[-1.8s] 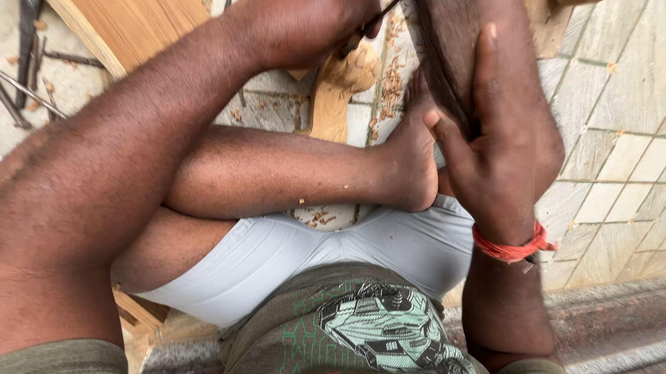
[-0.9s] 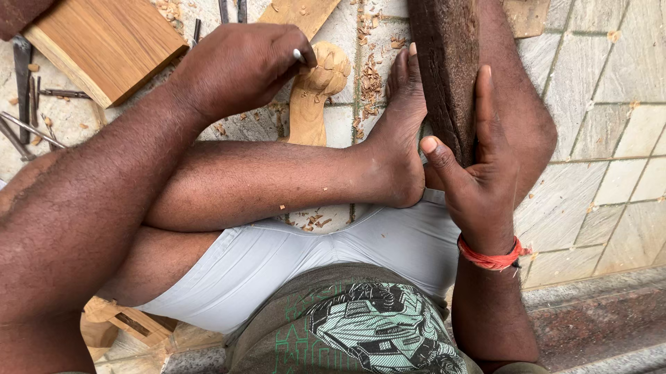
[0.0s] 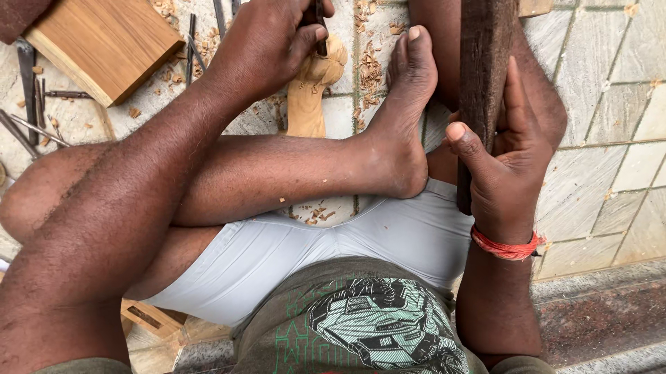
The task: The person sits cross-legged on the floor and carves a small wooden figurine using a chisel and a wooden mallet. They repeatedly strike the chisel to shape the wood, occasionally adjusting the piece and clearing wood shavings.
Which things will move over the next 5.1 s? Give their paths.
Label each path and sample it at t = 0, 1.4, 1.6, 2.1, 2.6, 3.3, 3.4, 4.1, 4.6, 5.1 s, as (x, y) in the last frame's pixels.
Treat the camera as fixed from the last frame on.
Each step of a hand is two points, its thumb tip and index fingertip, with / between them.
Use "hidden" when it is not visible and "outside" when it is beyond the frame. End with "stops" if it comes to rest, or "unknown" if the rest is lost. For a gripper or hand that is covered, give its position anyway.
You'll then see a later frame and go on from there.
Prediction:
dark wooden mallet stick: (484, 78) (455, 55) (470, 65) (478, 56) (459, 62) (472, 80) (479, 73) (445, 56) (503, 106) (374, 235)
thin dark metal chisel: (319, 26) (319, 26) (323, 28) (335, 27) (322, 29) (328, 34) (327, 35) (322, 37) (298, 84) (309, 103)
left hand: (324, 31)/(322, 15) (324, 34)/(321, 15) (324, 36)/(317, 19) (334, 41)/(330, 20) (324, 34)/(323, 23) (330, 33)/(332, 23) (330, 33)/(333, 24) (327, 47)/(327, 36) (312, 65)/(295, 70) (308, 92)/(315, 89)
right hand: (448, 131)/(504, 69) (429, 100)/(498, 12) (438, 100)/(511, 17) (435, 80)/outside (431, 108)/(496, 29) (450, 111)/(499, 34) (452, 107)/(504, 33) (428, 100)/(481, 11) (462, 170)/(535, 118) (394, 227)/(411, 198)

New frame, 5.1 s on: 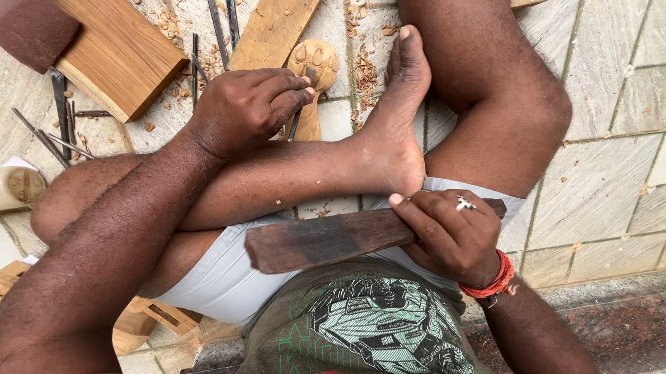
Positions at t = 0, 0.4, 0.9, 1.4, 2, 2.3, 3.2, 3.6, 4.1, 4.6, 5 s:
dark wooden mallet stick: (364, 232) (349, 230) (353, 180) (342, 188) (338, 166) (348, 190) (355, 153) (352, 172) (335, 204) (312, 206) (305, 211)
thin dark metal chisel: (301, 106) (303, 109) (300, 109) (303, 101) (293, 94) (309, 113) (308, 102) (284, 83) (296, 100) stops
left hand: (299, 96)/(306, 91) (298, 100)/(307, 93) (297, 97)/(303, 91) (306, 94)/(301, 88) (314, 89)/(301, 79) (308, 104)/(309, 99) (314, 107)/(317, 97) (310, 70)/(304, 61) (295, 95)/(306, 91) (292, 88)/(307, 86) (290, 88)/(307, 84)
right hand: (387, 224)/(398, 195) (387, 213)/(384, 183) (385, 184)/(379, 146) (379, 183)/(371, 142) (374, 190)/(381, 139) (376, 210)/(376, 161) (390, 160)/(378, 126) (387, 167)/(382, 128) (376, 196)/(357, 162) (368, 193)/(351, 154) (362, 195)/(348, 155)

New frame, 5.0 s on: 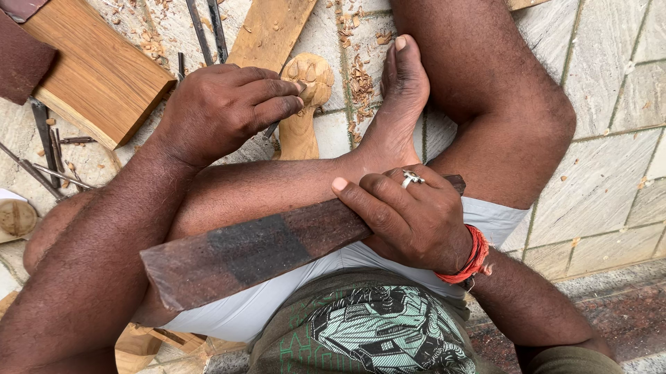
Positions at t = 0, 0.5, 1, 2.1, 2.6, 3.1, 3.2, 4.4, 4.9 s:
dark wooden mallet stick: (302, 237) (295, 195) (310, 175) (439, 110) (469, 127) (446, 132) (439, 134) (320, 111) (352, 100)
thin dark metal chisel: (282, 116) (282, 111) (283, 110) (249, 50) (247, 78) (251, 82) (252, 81) hidden (279, 51)
left hand: (280, 102)/(297, 97) (275, 105)/(294, 91) (294, 110)/(302, 92) (282, 55)/(278, 53) (262, 66)/(258, 66) (269, 73)/(268, 60) (270, 72)/(269, 59) (288, 63)/(284, 85) (290, 55)/(290, 55)
right hand: (360, 214)/(342, 179) (347, 210)/(347, 157) (349, 210)/(352, 152) (396, 179)/(419, 144) (434, 190)/(450, 147) (417, 199)/(442, 137) (402, 209)/(439, 143) (354, 149)/(335, 90) (364, 142)/(376, 79)

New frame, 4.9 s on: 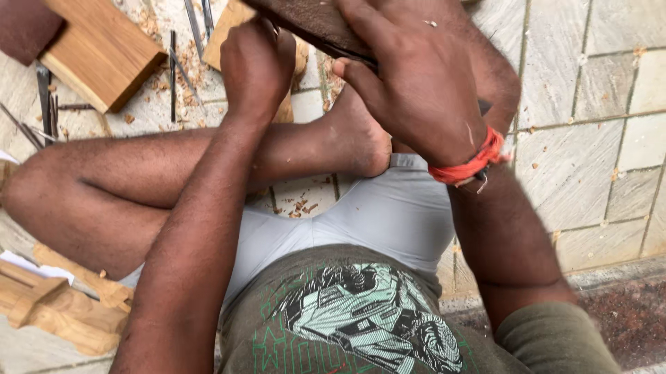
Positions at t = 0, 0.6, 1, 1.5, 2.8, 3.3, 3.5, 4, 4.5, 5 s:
dark wooden mallet stick: (328, 23) (459, 71) (444, 64) (443, 63) (432, 54) (289, 61) (320, 48) (382, 52) stops
thin dark metal chisel: (275, 27) (236, 34) (236, 35) (257, 32) (275, 46) (264, 38) (260, 34) (249, 26) (235, 43) (235, 52)
left hand: (284, 31)/(285, 32) (263, 36)/(252, 30) (263, 44)/(252, 33) (269, 39)/(264, 29) (281, 44)/(279, 38) (289, 60)/(282, 64) (288, 60)/(284, 40) (268, 31)/(266, 24) (250, 36)/(240, 48) (247, 41)/(241, 42)
right hand: (340, 70)/(346, 1) (459, 74)/(471, 31) (442, 71)/(456, 27) (438, 72)/(459, 25) (413, 77)/(459, 23) (320, 127)/(359, 68) (331, 113)/(374, 51) (371, 80)/(408, 22) (374, 74)/(405, 27) (375, 70)/(404, 25)

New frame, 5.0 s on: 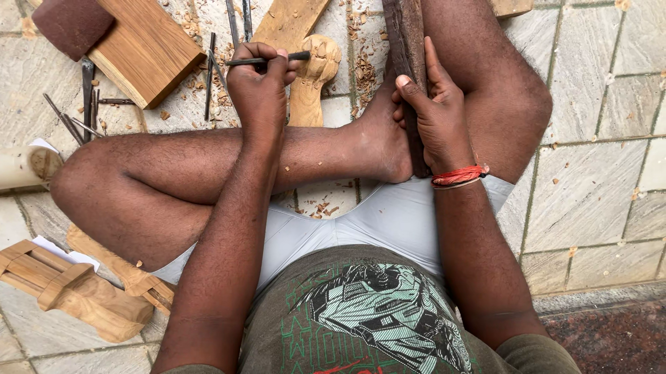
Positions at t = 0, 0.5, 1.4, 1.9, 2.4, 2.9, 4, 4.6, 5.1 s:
dark wooden mallet stick: (407, 60) (409, 59) (320, 38) (338, 27) (358, 15) (527, 91) (564, 115) (565, 105) (566, 101)
thin dark metal chisel: (268, 59) (267, 57) (285, 64) (291, 37) (299, 8) (240, 17) (247, 64) (247, 64) (228, 69)
small carved wooden paw figurine: (309, 85) (309, 85) (309, 85) (309, 85) (309, 85) (309, 85) (327, 93) (315, 95) (315, 95)
left hand: (280, 49)/(274, 51) (280, 49)/(275, 48) (296, 48)/(288, 52) (299, 50)/(297, 55) (309, 31)/(303, 22) (251, 16)/(245, 9) (339, 108)/(284, 61) (216, 33)/(215, 36) outside
right hand: (401, 80)/(430, 39) (401, 80)/(432, 39) (340, 78)/(314, 10) unknown

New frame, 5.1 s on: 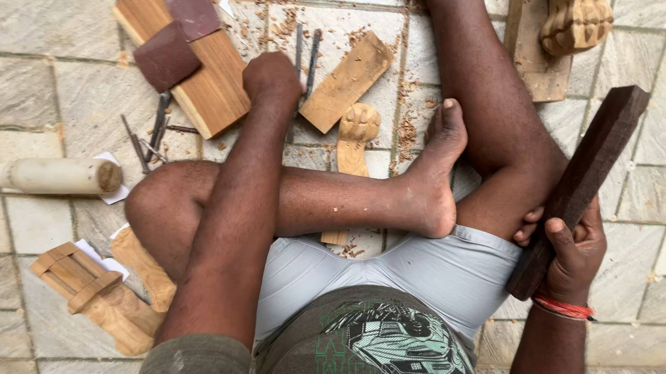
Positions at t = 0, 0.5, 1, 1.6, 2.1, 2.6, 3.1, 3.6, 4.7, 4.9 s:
dark wooden mallet stick: (581, 187) (585, 184) (563, 180) (495, 170) (464, 176) (498, 165) (501, 162) (494, 159) (500, 155) (526, 180)
thin dark metal chisel: (290, 109) (287, 60) (431, 136) (419, 136) (417, 134) (417, 130) (412, 129) (406, 124) (429, 116) (386, 96)
left hand: (356, 55)/(338, 46) (445, 98)/(447, 108) (458, 146)/(456, 137) (449, 134)/(443, 143) (450, 128)/(437, 146) (449, 125)/(440, 148) (446, 120)/(436, 146) (442, 116)/(435, 141) (435, 109)/(438, 116) (389, 92)/(396, 110)
right hand: (550, 215)/(564, 187) (555, 216)/(572, 180) (540, 208)/(564, 168) (466, 203)/(505, 173) (441, 201)/(483, 172) (445, 200)/(508, 173) (448, 199)/(507, 170) (459, 196)/(514, 168) (465, 205)/(527, 159) (499, 221)/(556, 181)

